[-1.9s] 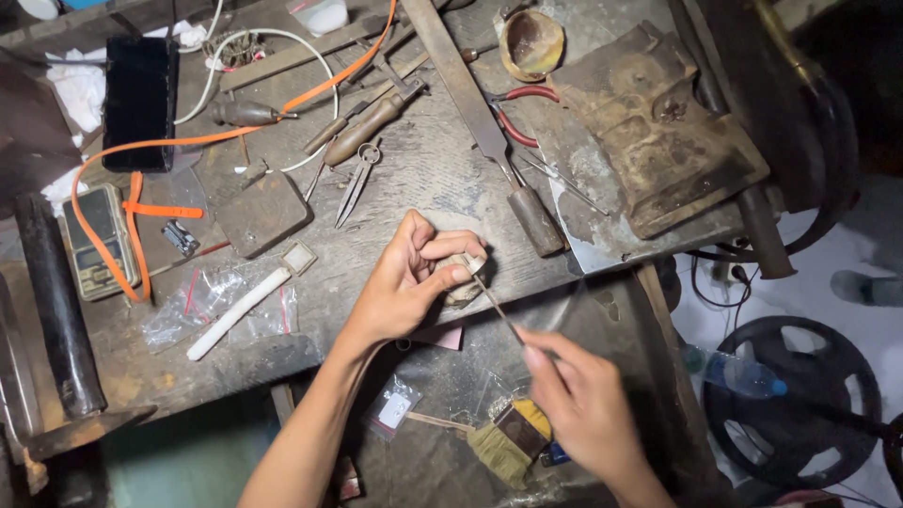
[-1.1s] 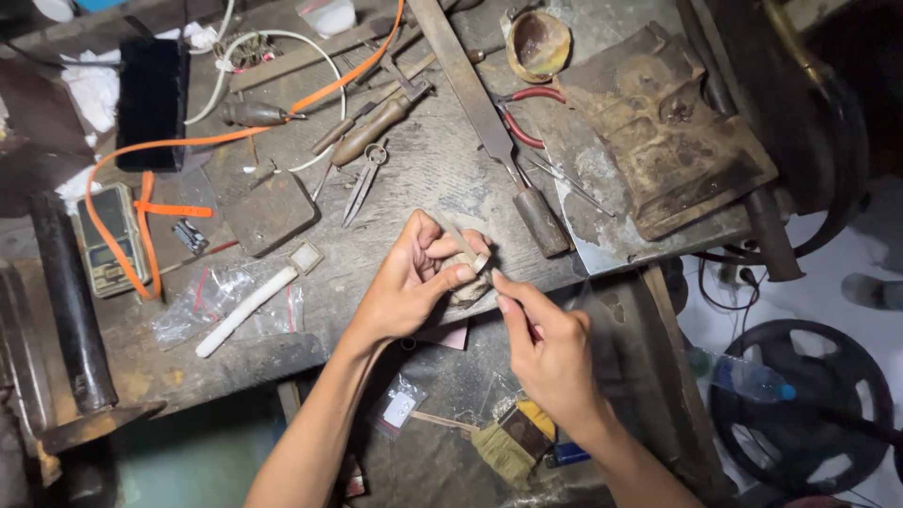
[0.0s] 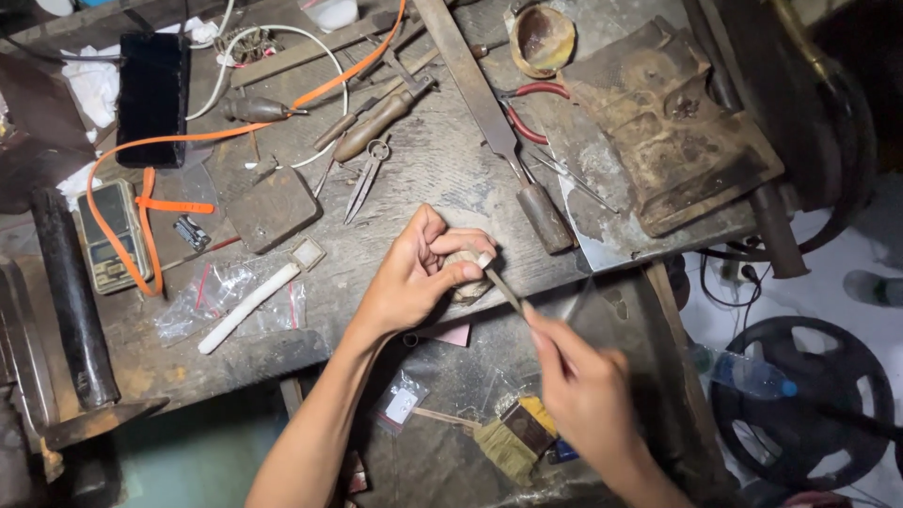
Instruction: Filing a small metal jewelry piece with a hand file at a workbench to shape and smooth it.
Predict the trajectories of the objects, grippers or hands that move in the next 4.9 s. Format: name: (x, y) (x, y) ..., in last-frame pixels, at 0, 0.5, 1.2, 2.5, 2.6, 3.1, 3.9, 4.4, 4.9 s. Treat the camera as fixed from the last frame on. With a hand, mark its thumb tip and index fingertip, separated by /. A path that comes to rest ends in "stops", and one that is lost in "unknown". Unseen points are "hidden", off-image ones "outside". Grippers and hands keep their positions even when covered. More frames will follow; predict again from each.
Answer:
small flat metal hand file: (509, 295) (507, 292) (470, 246) (470, 245) (481, 276) (504, 311) (512, 311) (503, 292) (471, 249)
right hand: (535, 340)/(523, 313) (530, 339)/(519, 315) (507, 303)/(493, 278) (495, 306)/(495, 271) (505, 321)/(492, 296) (535, 362)/(518, 340) (543, 362)/(529, 341) (527, 333)/(513, 315) (515, 303)/(502, 278)

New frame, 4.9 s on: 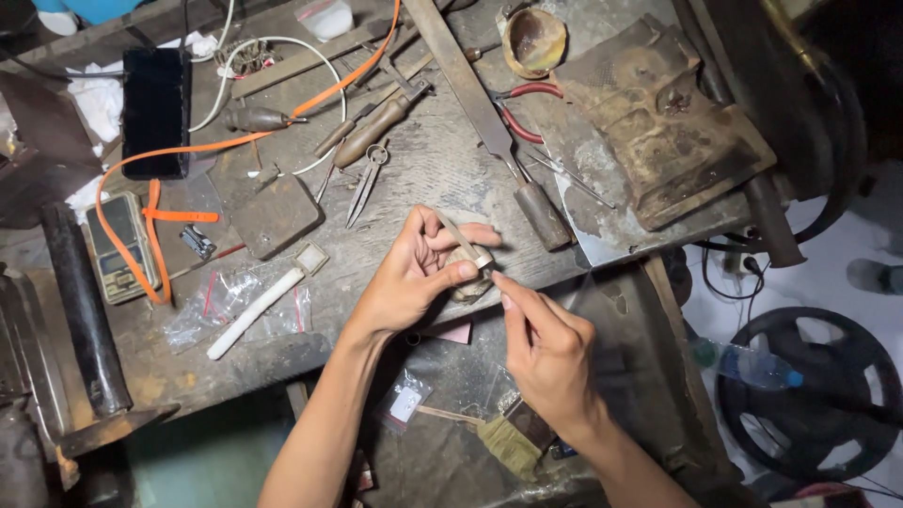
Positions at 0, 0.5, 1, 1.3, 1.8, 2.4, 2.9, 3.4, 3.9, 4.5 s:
small flat metal hand file: (467, 247) (503, 284) (484, 264) (508, 306) (500, 291) (465, 247) (502, 302) (512, 314) (511, 306) (469, 247)
right hand: (512, 299)/(499, 275) (523, 325)/(513, 303) (512, 302)/(501, 277) (542, 363)/(530, 335) (535, 347)/(519, 321) (498, 293)/(487, 274) (532, 360)/(516, 336) (547, 376)/(532, 344) (545, 360)/(532, 337) (503, 299)/(496, 269)

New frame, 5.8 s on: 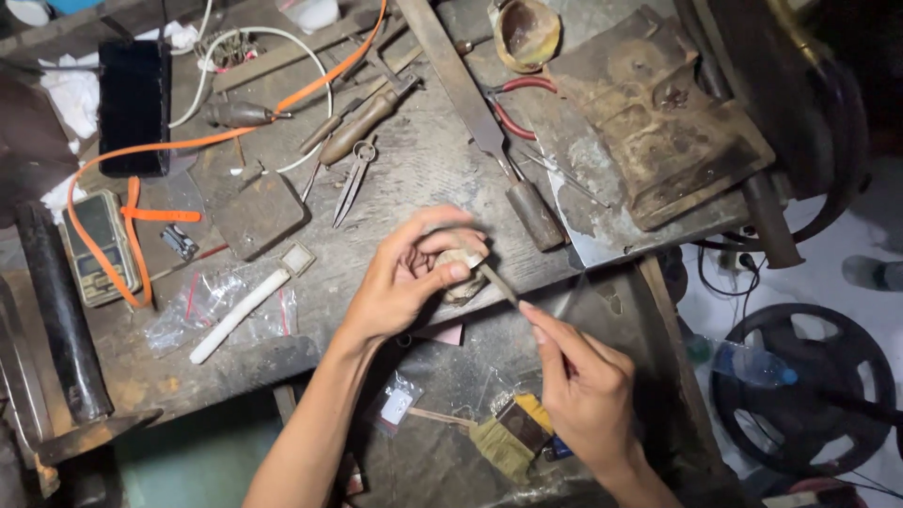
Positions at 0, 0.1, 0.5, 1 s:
left hand: (469, 270)/(471, 222) (472, 270)/(483, 255) (472, 268)/(481, 255) (468, 264)/(434, 229)

